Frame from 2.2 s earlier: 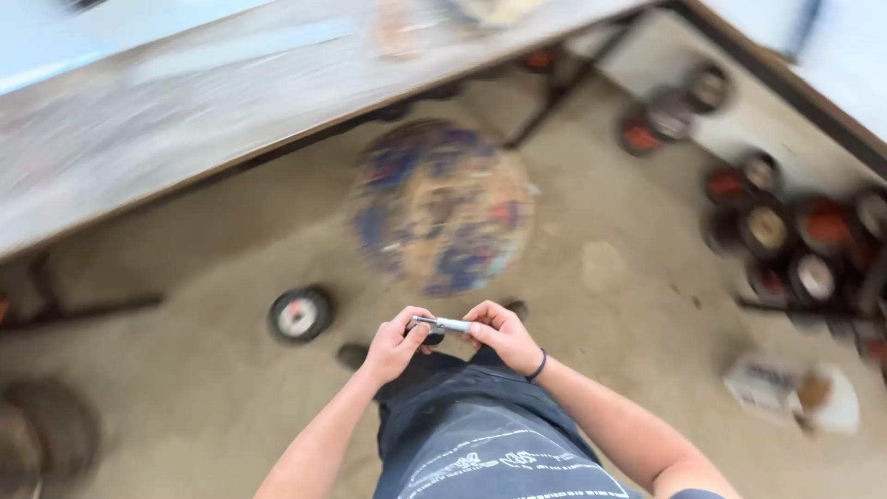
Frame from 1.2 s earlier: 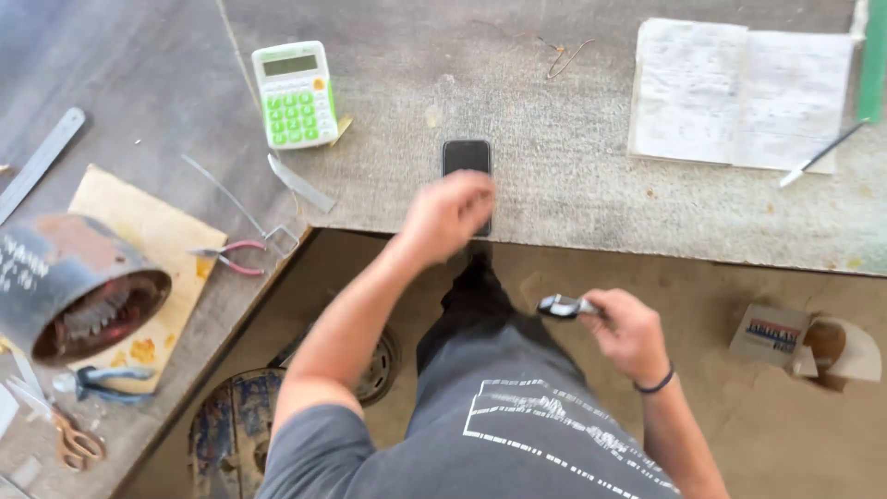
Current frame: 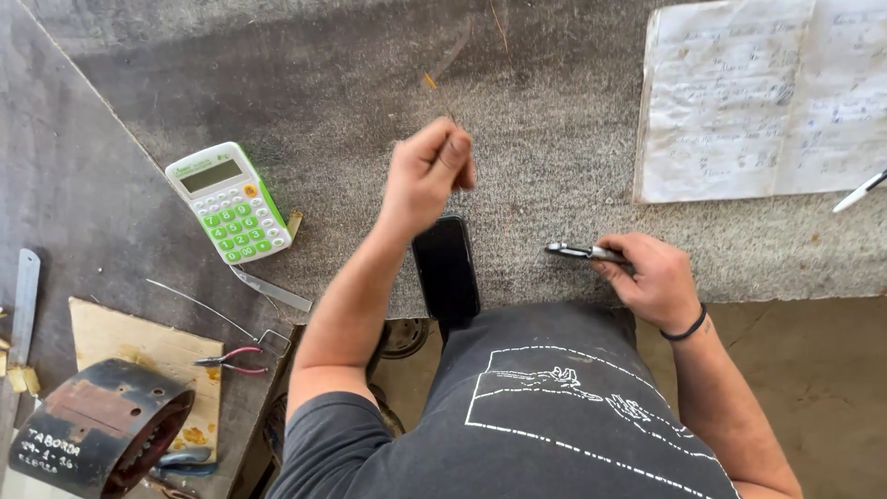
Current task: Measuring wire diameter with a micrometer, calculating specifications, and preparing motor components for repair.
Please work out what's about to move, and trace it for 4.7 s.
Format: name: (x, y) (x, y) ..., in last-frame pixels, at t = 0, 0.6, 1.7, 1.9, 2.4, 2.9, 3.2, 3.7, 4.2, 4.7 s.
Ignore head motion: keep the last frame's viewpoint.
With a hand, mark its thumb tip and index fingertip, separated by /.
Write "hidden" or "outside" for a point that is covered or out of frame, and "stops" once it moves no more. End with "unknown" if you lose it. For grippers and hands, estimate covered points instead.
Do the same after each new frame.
silver and black micrometer: (582, 252) (569, 242) (592, 231) (591, 231) (590, 226) (587, 225) (586, 224) (591, 226) (590, 228) (591, 218)
short bent copper wire piece: (434, 83) (546, 166) (610, 175) (612, 174) hidden hidden hidden hidden (586, 184) hidden
left hand: (465, 134)/(475, 160) (537, 222)/(561, 211) (566, 224)/(577, 203) (568, 225)/(577, 204) (572, 215)/(575, 197) (568, 214)/(569, 194) (567, 213)/(569, 192) (566, 215)/(564, 199) (567, 217)/(565, 201) (562, 209)/(559, 190)
right hand: (594, 261)/(599, 245) (581, 249)/(586, 234) (596, 243)/(601, 230) (594, 241)/(597, 226) (599, 241)/(611, 224) (597, 238)/(609, 220) (597, 236)/(608, 225) (615, 222)/(595, 220) (618, 216)/(587, 220) (619, 235)/(616, 232)

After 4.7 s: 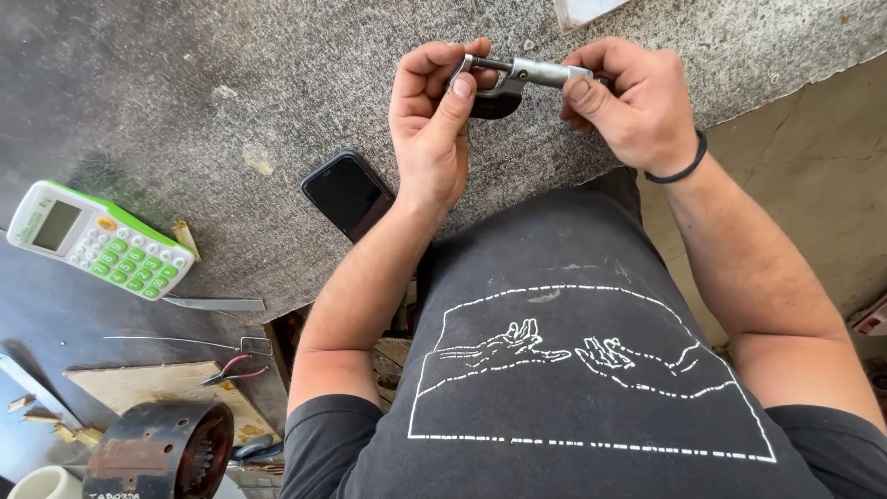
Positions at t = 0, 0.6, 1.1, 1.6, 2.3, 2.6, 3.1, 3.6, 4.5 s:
silver and black micrometer: (516, 76) (511, 75) (511, 77) (508, 78) (510, 80) (509, 80) (507, 74) (535, 76) (618, 53)
short bent copper wire piece: hidden hidden hidden hidden hidden hidden hidden outside (523, 37)
left hand: (467, 83)/(453, 56) (465, 82)/(450, 55) (464, 80)/(451, 51) (462, 80)/(448, 47) (461, 84)/(450, 53) (459, 86)/(448, 54) (459, 81)/(448, 52) (486, 78)/(482, 51) (588, 95)/(589, 70)
right hand: (564, 85)/(563, 79) (575, 77)/(564, 79) (564, 96)/(565, 76) (552, 99)/(566, 70) (583, 65)/(571, 102) (577, 53)/(575, 107) (582, 36)/(570, 97) (598, 68)/(590, 89) outside/(667, 13)

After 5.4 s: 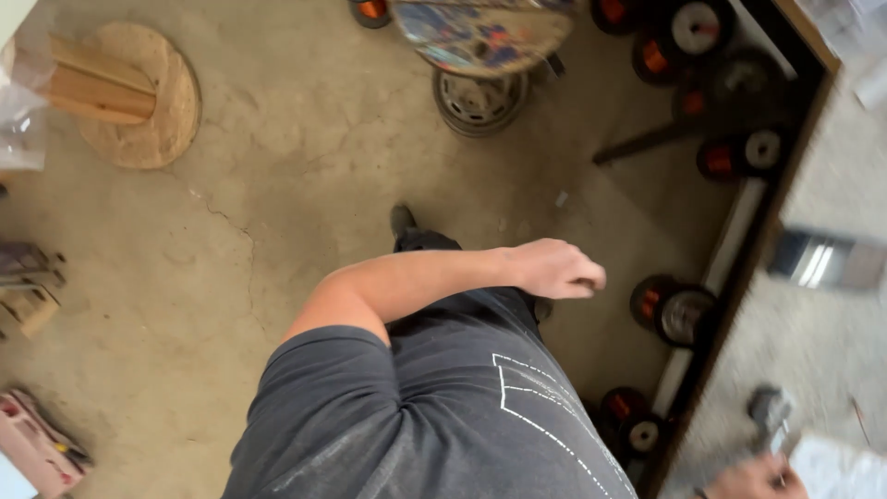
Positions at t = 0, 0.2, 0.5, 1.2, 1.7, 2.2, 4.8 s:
black spool of copper wire: (370, 10) (370, 10) (370, 10) (370, 10) outside outside hidden
left hand: (586, 293)/(593, 292) (431, 209)/(441, 208) (314, 143)/(323, 140) (267, 106)/(276, 113) (216, 90)/(227, 97) outside/(208, 29) (828, 361)/(831, 362)

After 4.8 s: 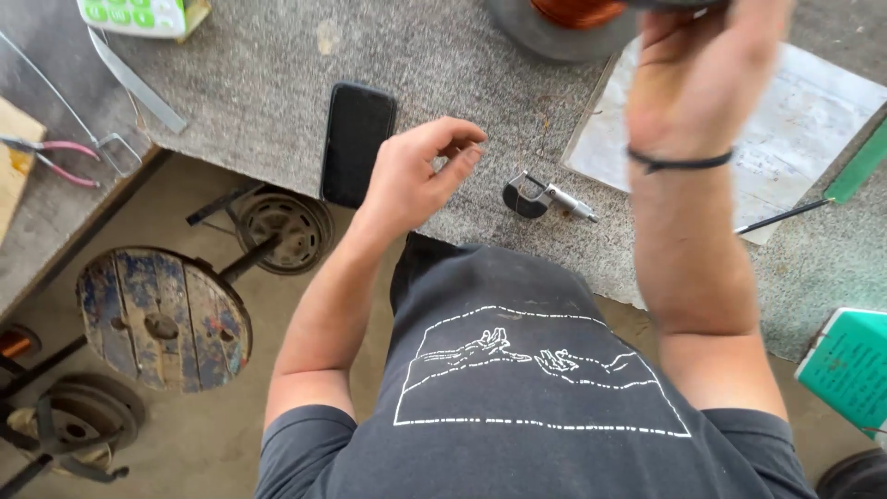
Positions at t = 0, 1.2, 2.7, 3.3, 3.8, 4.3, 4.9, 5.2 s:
silver and black micrometer: (543, 197) (541, 194) (553, 138) (556, 143) (553, 142) (546, 149) (548, 161) (552, 164)
left hand: (475, 152)/(480, 140) (538, 224)/(504, 167) (550, 142)/(548, 132) (551, 143)/(548, 138) (547, 140)/(546, 136) (526, 140)/(519, 143) (526, 150)/(520, 153) (538, 159)/(538, 160)

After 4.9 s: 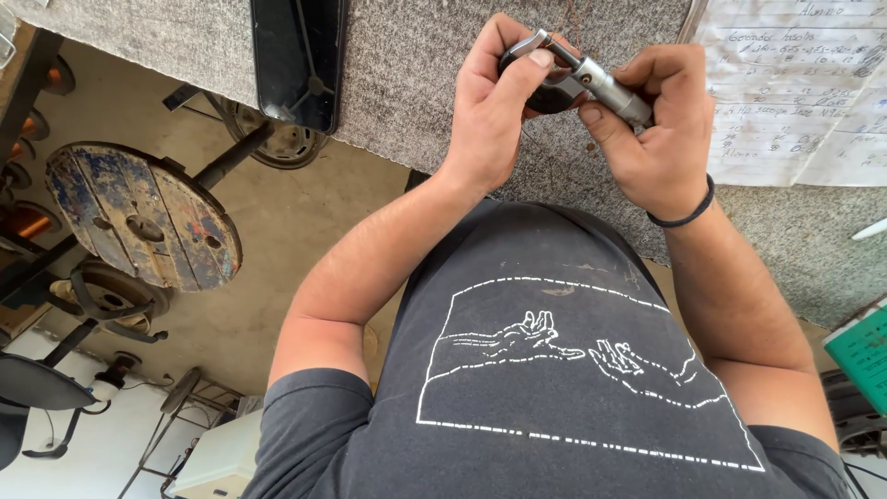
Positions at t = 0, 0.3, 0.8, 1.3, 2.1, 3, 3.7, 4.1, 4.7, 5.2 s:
silver and black micrometer: (575, 79) (577, 92) (574, 88) (571, 83) (585, 82) (576, 84) (579, 95) (582, 87) (580, 87) (566, 107)
left hand: (544, 56)/(535, 60) (559, 76)/(560, 76) (563, 79)/(556, 82) (559, 75)/(557, 74) (557, 64)/(569, 57) (540, 67)/(547, 66) (533, 64)/(536, 76) (535, 56)/(538, 70) (535, 54)/(537, 68) (530, 39)/(537, 66)
right hand: (587, 105)/(633, 75) (589, 60)/(598, 25) (579, 53)/(589, 54) (595, 79)/(606, 43) (650, 70)/(615, 90) (624, 91)/(609, 118) outside/(569, 6) outside/(579, 4) outside outside/(589, 9)

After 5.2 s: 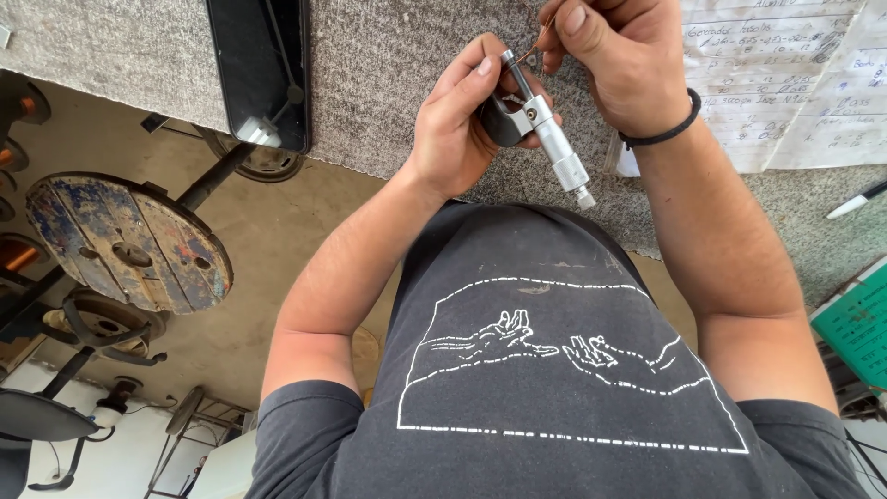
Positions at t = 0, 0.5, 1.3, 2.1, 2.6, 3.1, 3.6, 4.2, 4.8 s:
silver and black micrometer: (534, 119) (553, 119) (540, 91) (536, 117) (533, 129) (532, 130) (522, 113) (480, 179) (484, 154)
left hand: (492, 57)/(502, 81) (515, 62)/(516, 81) (505, 68)/(507, 81) (500, 78)/(501, 89) (496, 92)/(497, 103) (498, 98)/(500, 110) (493, 105)/(496, 98) (450, 165)/(459, 169) (453, 143)/(470, 137)

